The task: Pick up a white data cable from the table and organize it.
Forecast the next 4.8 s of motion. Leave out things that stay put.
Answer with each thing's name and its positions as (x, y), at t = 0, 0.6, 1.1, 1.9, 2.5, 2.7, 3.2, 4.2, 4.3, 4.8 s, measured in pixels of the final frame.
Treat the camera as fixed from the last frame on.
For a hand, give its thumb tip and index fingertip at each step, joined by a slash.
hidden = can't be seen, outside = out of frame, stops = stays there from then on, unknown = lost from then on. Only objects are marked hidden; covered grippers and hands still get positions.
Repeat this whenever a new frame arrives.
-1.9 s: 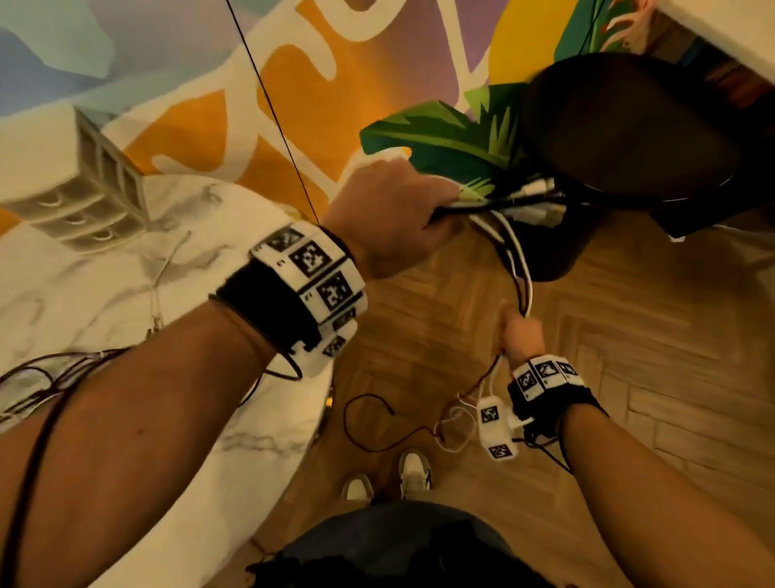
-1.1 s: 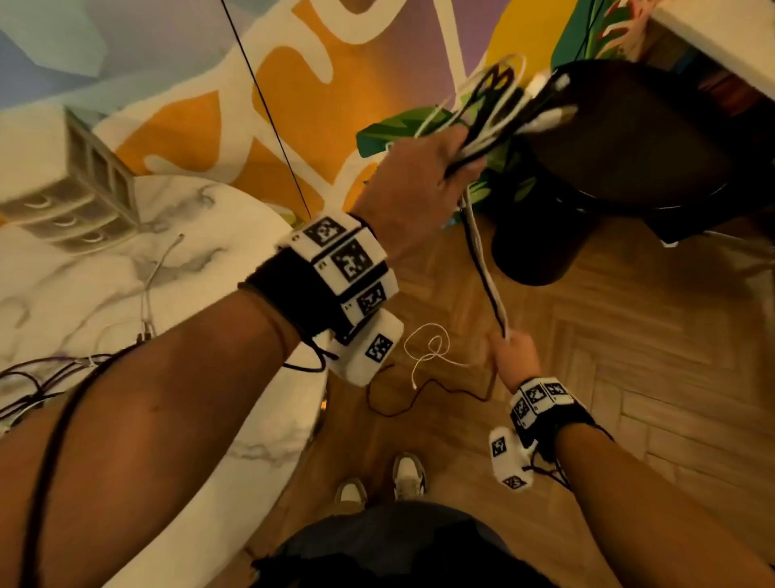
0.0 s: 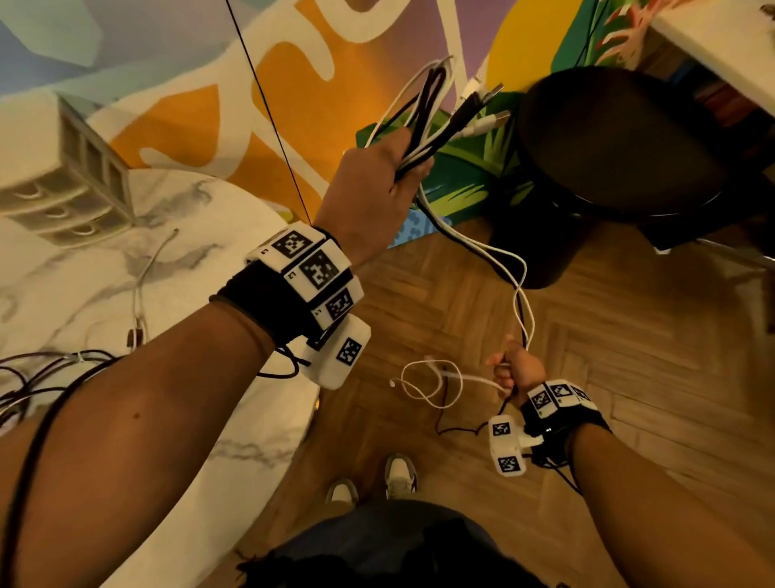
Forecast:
bundle of black and white cables: (421, 164) (467, 274) (468, 270) (482, 207) (393, 126) (405, 166) (384, 161) (402, 207) (405, 202) (430, 221)
left hand: (424, 152)/(418, 155) (478, 307)/(463, 310) (471, 326)/(462, 306) (499, 215)/(477, 257) (407, 141)/(399, 175) (422, 176)/(405, 204) (390, 176)/(386, 196) (399, 216)/(395, 221) (402, 209)/(401, 220) (441, 221)/(433, 239)
right hand: (508, 335)/(490, 363) (510, 261)/(498, 286) (495, 234)/(485, 254) (452, 321)/(447, 334) (535, 415)/(548, 407) (558, 397)/(553, 391) (553, 413)/(549, 415) (475, 386)/(470, 390) (473, 400)/(475, 396) (387, 291)/(380, 290)

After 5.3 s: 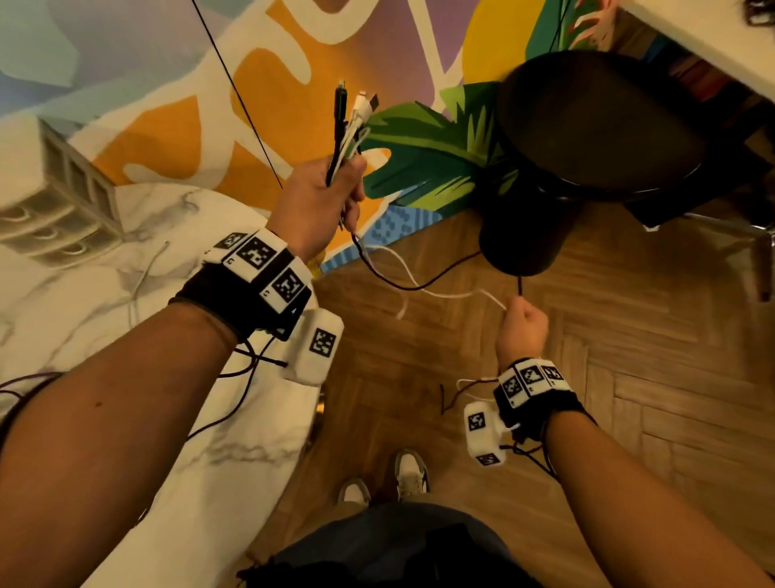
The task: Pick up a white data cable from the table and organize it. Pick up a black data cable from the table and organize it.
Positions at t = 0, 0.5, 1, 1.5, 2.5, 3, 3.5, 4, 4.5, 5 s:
bundle of black and white cables: (351, 200) (426, 215) (424, 230) (360, 220) (347, 259) (359, 403) (301, 424) (316, 380) (261, 356) (217, 373)
black data cable: hidden hidden hidden hidden hidden (180, 439) (180, 439) (243, 403) (192, 481) (154, 510)
left hand: (360, 151)/(361, 195) (449, 182)/(439, 232) (420, 189)/(416, 229) (388, 107)/(358, 173) (375, 247)/(358, 235) (344, 290)/(340, 298) (287, 330)/(292, 347) (255, 413)/(255, 414) (225, 427)/(229, 432) (175, 373)/(189, 369)
right hand: (512, 298)/(512, 318) (476, 294)/(481, 262) (430, 259)/(426, 279) (466, 350)/(470, 352) (334, 297)/(329, 320) (328, 350)/(325, 340) (280, 371)/(275, 398) (287, 367)/(276, 396) (230, 359)/(213, 383) (186, 391)/(196, 411)

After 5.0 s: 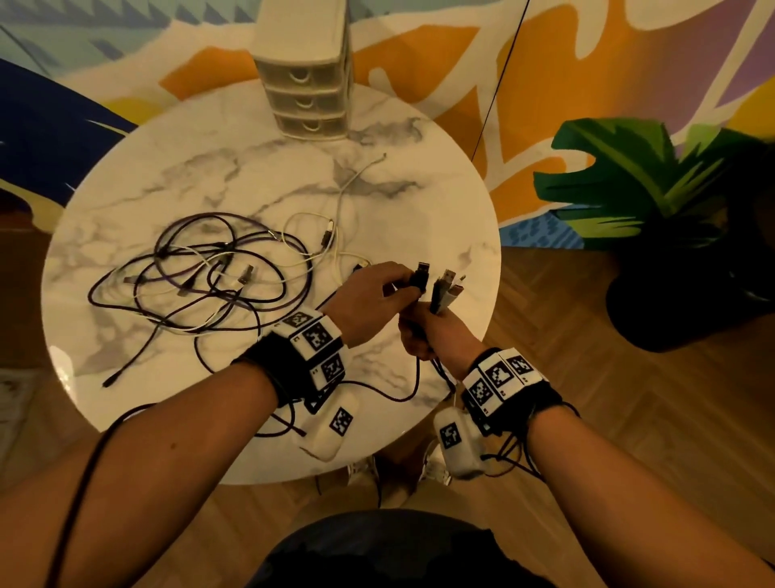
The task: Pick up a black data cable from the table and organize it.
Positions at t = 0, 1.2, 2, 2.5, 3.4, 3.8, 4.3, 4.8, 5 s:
bundle of black and white cables: (441, 303) (436, 384) (426, 279) (493, 271) (497, 275) (532, 280) (577, 291) (605, 300) (648, 299)
black data cable: (394, 398) (395, 408) (356, 318) (363, 291) (386, 298) (390, 284) (430, 295) (476, 261) (502, 326)
left hand: (412, 285)/(419, 287) (470, 297)/(460, 276) (330, 292)/(319, 308) (288, 315)/(282, 326) (285, 320)/(285, 318) (264, 306)/(264, 310) (265, 315)/(259, 319) (362, 299)/(361, 338) (465, 446)/(444, 456)
right hand: (402, 303)/(413, 327) (402, 310)/(405, 323) (405, 259)/(390, 307) (469, 249)/(426, 257) (464, 265)/(462, 281) (504, 262)/(497, 275) (552, 266)/(543, 279) (584, 273)/(571, 292) (627, 275)/(611, 295)

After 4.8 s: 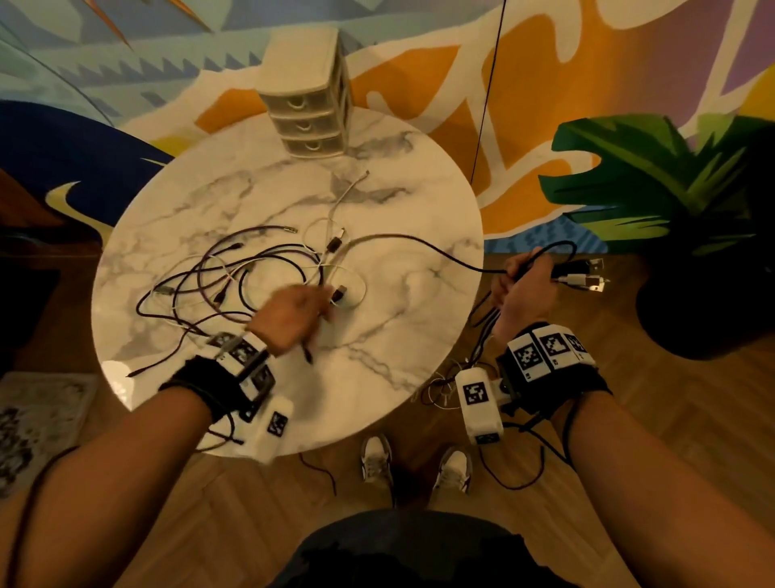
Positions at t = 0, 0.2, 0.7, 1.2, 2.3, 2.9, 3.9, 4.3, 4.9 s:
bundle of black and white cables: (551, 276) (589, 272) (636, 310) (665, 309) (621, 244) (676, 102) (651, 125) (605, 179) (595, 168)
black data cable: (406, 238) (433, 297) (583, 353) hidden hidden hidden hidden hidden hidden
left hand: (328, 283)/(328, 318) (428, 421)/(412, 433) (560, 332)/(567, 334) (630, 344)/(636, 318) (649, 250)/(590, 267) (774, 42)/(714, 69) (678, 114)/(657, 121) (639, 165)/(617, 173) (609, 110)/(597, 148)
right hand: (533, 253)/(516, 269) (572, 252)/(551, 270) (601, 291)/(572, 317) (659, 261)/(602, 277) (593, 296)/(603, 319) (579, 338)/(589, 359) (545, 335)/(565, 318) (555, 275)/(557, 274) (617, 281)/(611, 305)

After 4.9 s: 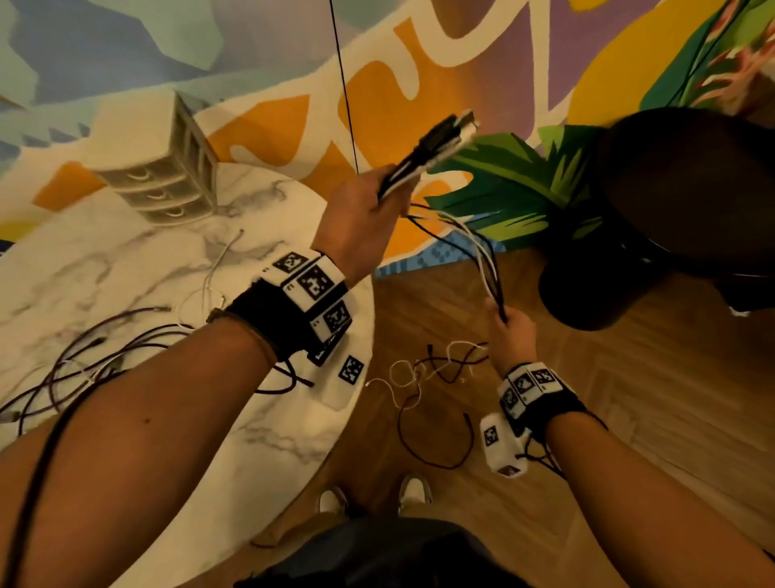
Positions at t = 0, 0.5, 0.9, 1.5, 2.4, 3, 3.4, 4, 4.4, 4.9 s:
bundle of black and white cables: (430, 212) (459, 284) (472, 311) (393, 421) (352, 367) (301, 392) (273, 392) (262, 392) (366, 347) (234, 381)
black data cable: (129, 500) (129, 500) (129, 500) (129, 500) (129, 500) (212, 451) (169, 512) (155, 498) (202, 429) (181, 496)
left hand: (410, 170)/(408, 207) (474, 294)/(478, 300) (468, 360)/(483, 326) (437, 328)/(434, 318) (320, 354)/(315, 336) (227, 446)/(226, 449) (221, 412)/(219, 432) (215, 386)/(224, 376) (175, 459)/(180, 471) (209, 377)/(206, 378)
right hand: (488, 302)/(486, 327) (473, 318)/(456, 298) (437, 293)/(408, 320) (392, 344)/(370, 342) (334, 357)/(313, 384) (273, 388)/(257, 438) (245, 400)/(243, 425) (238, 394)/(226, 416) (357, 318)/(334, 348) (195, 373)/(224, 435)

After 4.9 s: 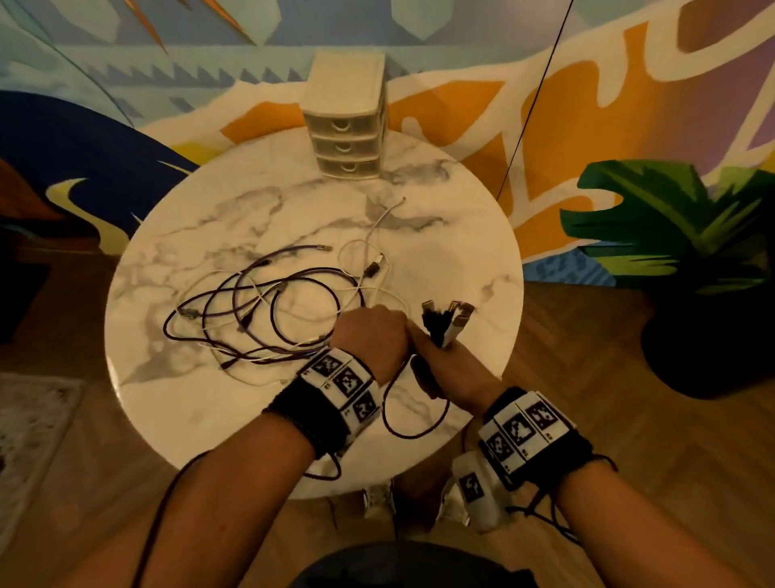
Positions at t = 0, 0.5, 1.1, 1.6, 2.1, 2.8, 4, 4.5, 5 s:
bundle of black and white cables: (441, 337) (487, 330) (607, 292) (592, 324) (710, 388) (712, 325) outside (667, 345) hidden
black data cable: (394, 424) (395, 309) (469, 241) (528, 361) hidden hidden hidden hidden hidden
left hand: (402, 326)/(392, 326) (310, 300)/(310, 310) (359, 270)/(354, 314) (558, 402)/(531, 424) (595, 441)/(588, 409) outside outside (647, 395)/(660, 354) (667, 308)/(648, 282)
right hand: (407, 319)/(421, 382) (460, 328)/(460, 364) (588, 261)/(569, 292) (563, 299)/(535, 337) (693, 344)/(643, 388) (598, 369)/(620, 401) (605, 422)/(601, 403) (633, 320)/(590, 341) unknown

